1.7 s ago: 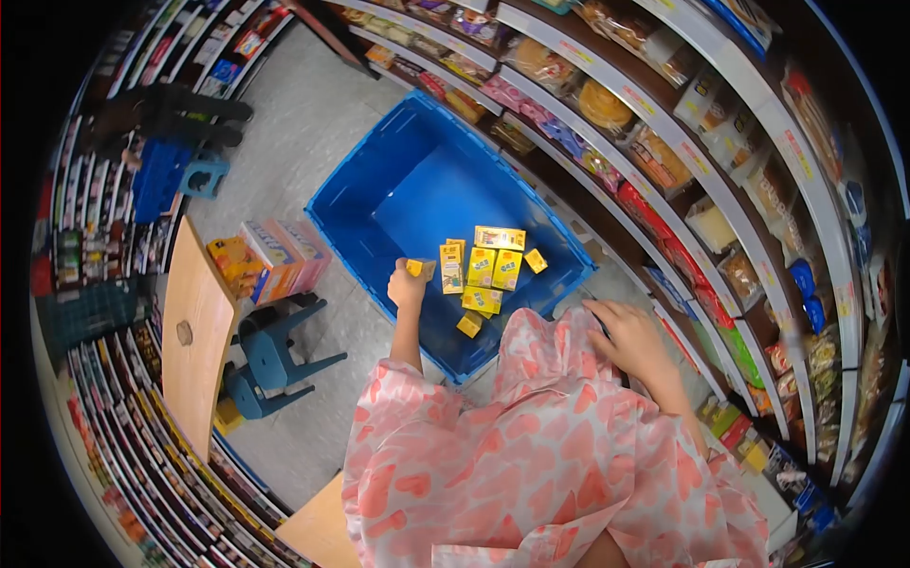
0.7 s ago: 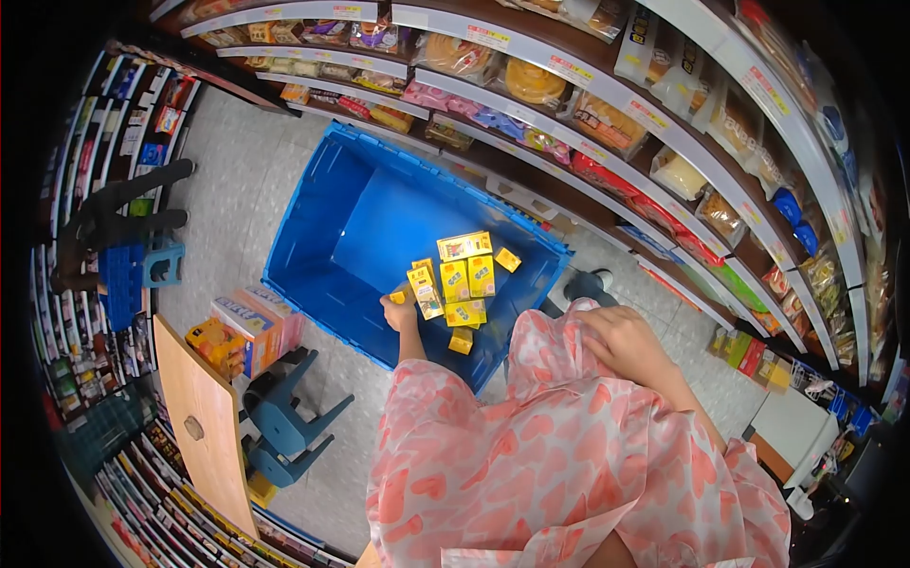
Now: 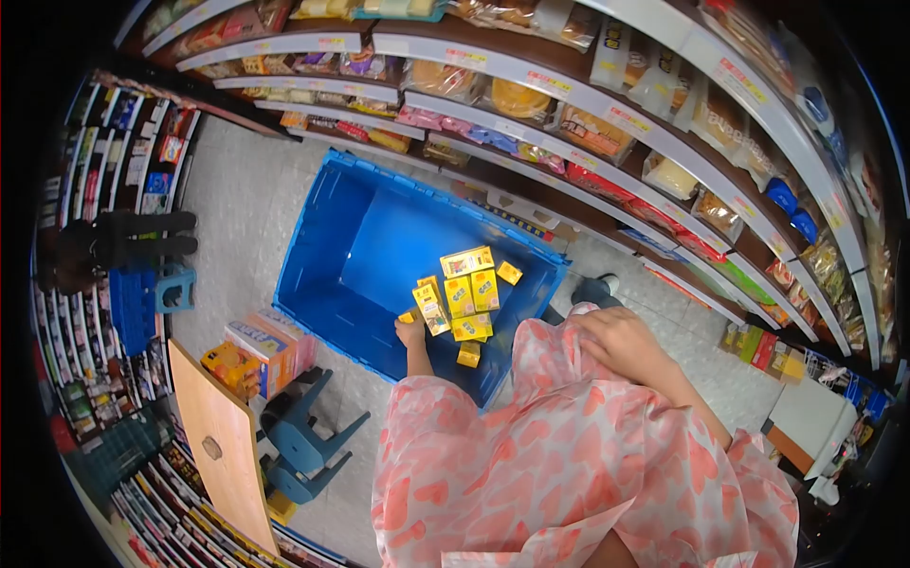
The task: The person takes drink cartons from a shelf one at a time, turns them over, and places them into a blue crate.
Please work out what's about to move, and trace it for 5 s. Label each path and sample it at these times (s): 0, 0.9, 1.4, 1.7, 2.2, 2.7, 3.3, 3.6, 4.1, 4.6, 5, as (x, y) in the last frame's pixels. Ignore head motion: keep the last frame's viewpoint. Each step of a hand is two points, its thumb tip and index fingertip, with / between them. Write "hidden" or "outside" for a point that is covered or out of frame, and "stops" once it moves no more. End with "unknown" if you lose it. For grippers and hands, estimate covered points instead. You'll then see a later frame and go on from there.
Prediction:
yellow milk tea carton: hidden hidden hidden hidden hidden hidden hidden hidden (869, 338) (677, 294) (606, 315)
left hand: (417, 314)/(397, 317) (676, 237)/(685, 201) unknown
right hand: (587, 343)/(578, 321) (738, 283)/(737, 266) unknown

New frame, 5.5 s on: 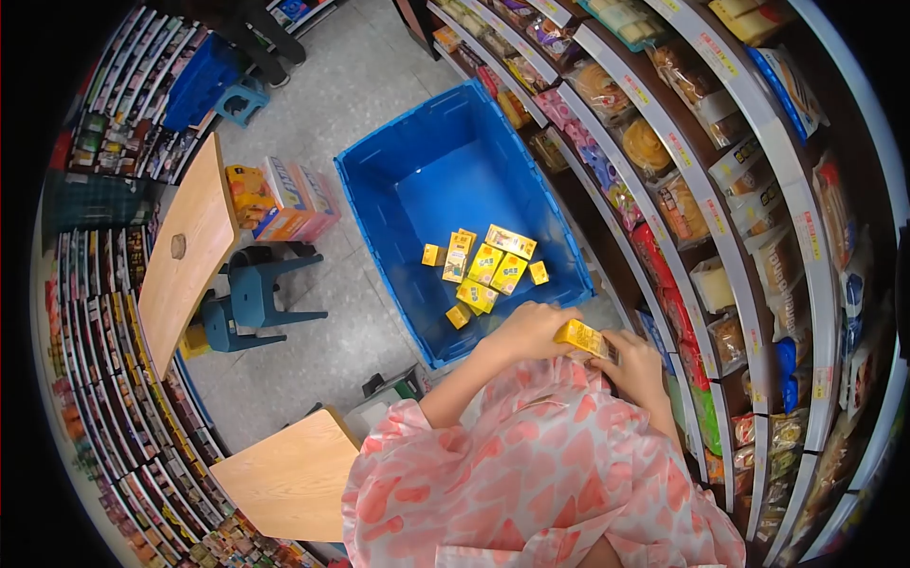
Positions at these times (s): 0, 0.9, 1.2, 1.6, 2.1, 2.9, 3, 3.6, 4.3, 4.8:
yellow milk tea carton: (582, 339) (437, 221) (432, 226) (439, 230) (444, 235) stops
left hand: (573, 348)/(579, 318) (436, 228)/(423, 218) (432, 228)/(412, 214) (442, 233)/(429, 225) (448, 247)/(436, 230) (525, 273)/(514, 246) (543, 277)/(534, 248) (799, 386)/(820, 384) unknown
right hand: (596, 364)/(606, 335) (589, 345)/(590, 326) (591, 348)/(593, 330) (588, 353)/(589, 338) (588, 352)/(591, 340) (608, 351)/(609, 334) (615, 352)/(616, 335) (769, 420)/(775, 411) unknown

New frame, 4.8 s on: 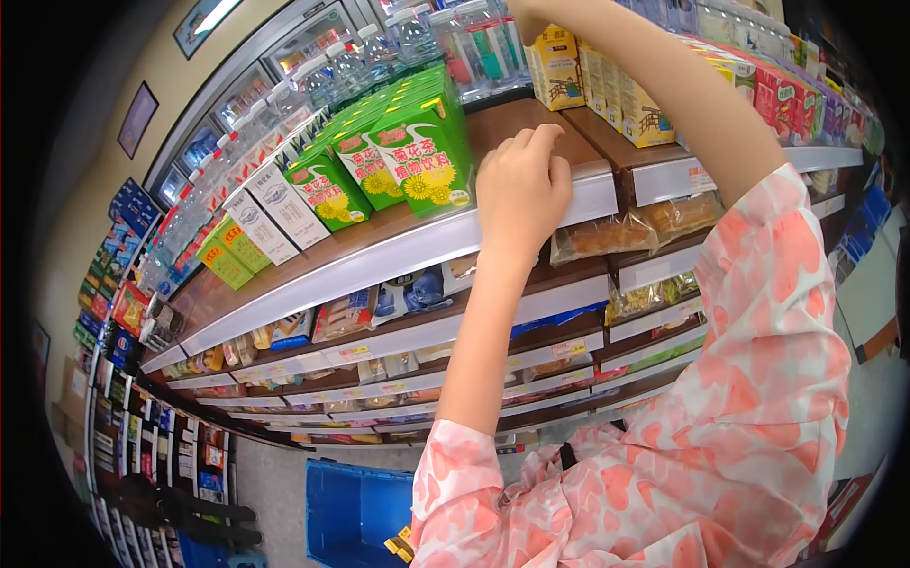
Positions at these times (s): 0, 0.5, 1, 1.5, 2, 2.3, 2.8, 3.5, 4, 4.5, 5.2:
yellow milk tea carton: (559, 68) (561, 77) (557, 75) (561, 120) (581, 151) (609, 270) (533, 406) (468, 469) (438, 507) (400, 556) (427, 562)
left hand: (545, 155)/(557, 137) (543, 155)/(556, 138) (545, 154)/(532, 101) (559, 150)/(535, 96) (570, 164)/(569, 131) (596, 292)/(620, 286) (522, 424)/(518, 409) (467, 481)/(443, 467) (435, 519)/(417, 503) (395, 557)/(378, 553) (421, 563)/(414, 565)
right hand: (527, 39)/(527, 28) (542, 47)/(536, 38) (548, 54)/(545, 44) (576, 138)/(561, 104) (619, 184)/(599, 148) (655, 347)/(656, 356) (556, 423)/(539, 381) (477, 477)/(466, 454) (440, 514)/(425, 497) (421, 526)/(410, 516) (420, 526)/(411, 516)

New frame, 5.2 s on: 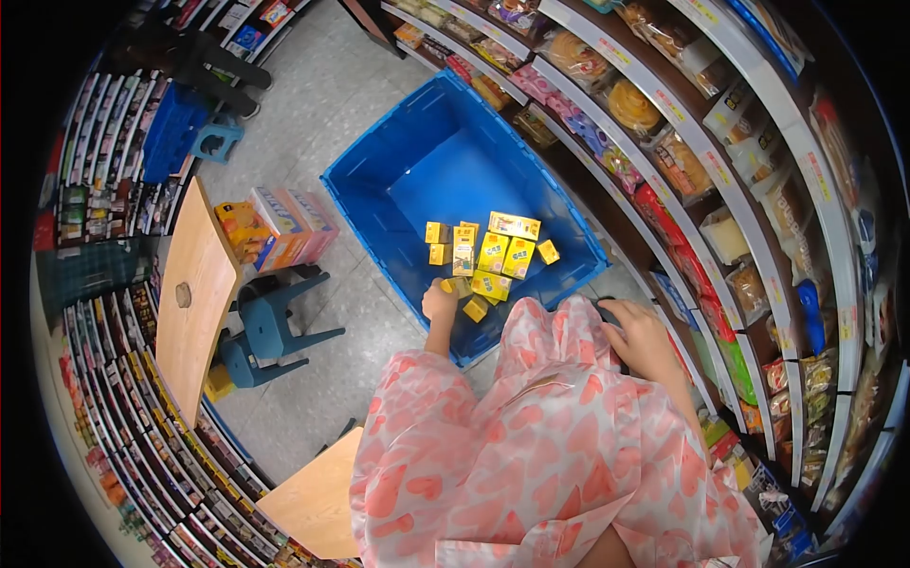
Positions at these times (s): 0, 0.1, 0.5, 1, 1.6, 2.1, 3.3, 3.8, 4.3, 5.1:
left hand: (456, 289)/(443, 281) (457, 287)/(445, 280) (455, 284)/(446, 281) (463, 289)/(451, 286) (470, 289)/(455, 288) (471, 286)/(452, 279) (856, 370)/(866, 381) unknown
right hand: (606, 329)/(606, 306) (607, 330)/(607, 307) (606, 337)/(605, 314) (601, 339)/(602, 319) (605, 340)/(607, 321) (600, 336)/(601, 317) (777, 380)/(779, 371) unknown

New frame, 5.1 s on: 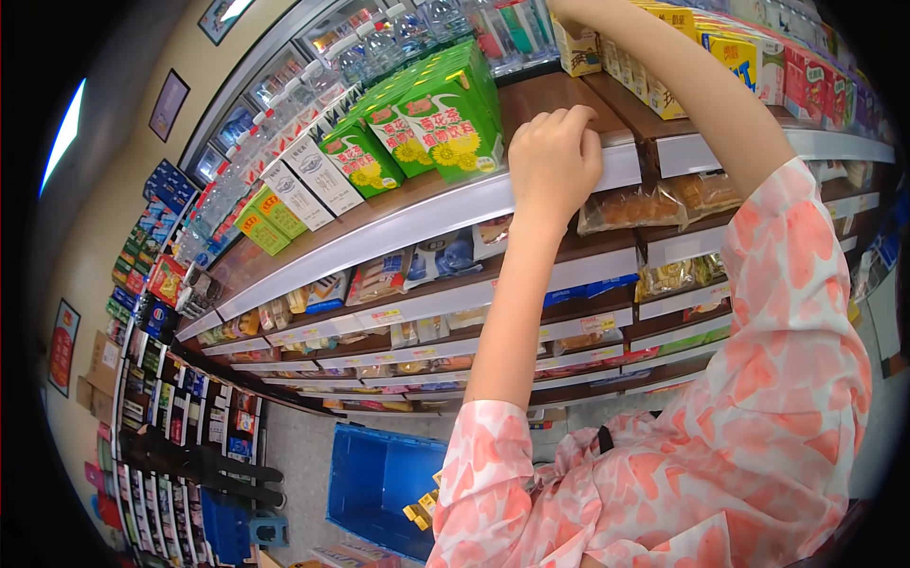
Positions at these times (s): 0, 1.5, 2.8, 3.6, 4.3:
yellow milk tea carton: (577, 45) (546, 22) (550, 437) (440, 466) (406, 481)
left hand: (581, 127)/(589, 123) (579, 122)/(527, 52) (549, 455)/(519, 427) (442, 484)/(424, 456) (407, 479)/(399, 485)
right hand: (561, 26)/(561, 9) (553, 4)/outside (549, 445)/(529, 433) (442, 478)/(425, 464) (439, 481)/(430, 468)

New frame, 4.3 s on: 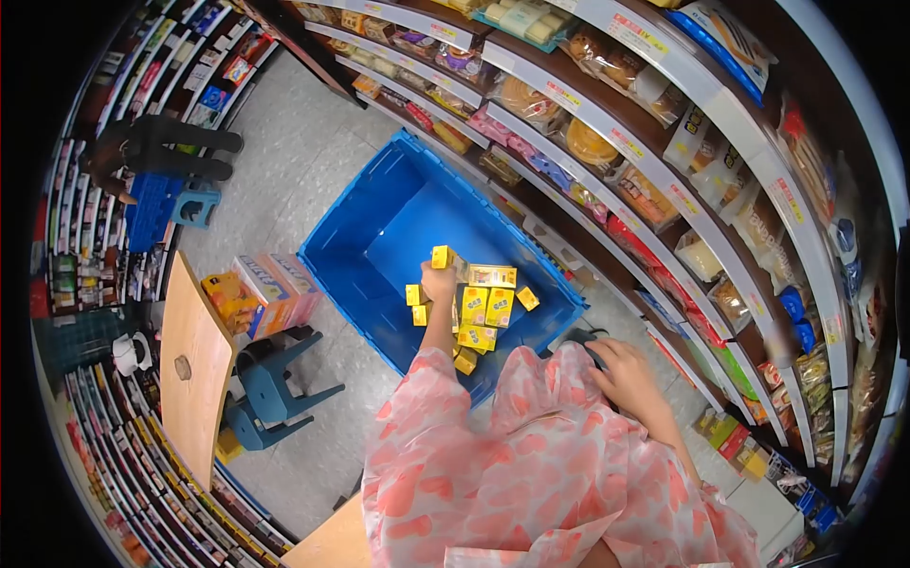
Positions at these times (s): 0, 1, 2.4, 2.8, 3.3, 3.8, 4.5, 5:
right hand: (594, 372)/(591, 344) (589, 364)/(587, 337) (838, 420)/(839, 417) unknown

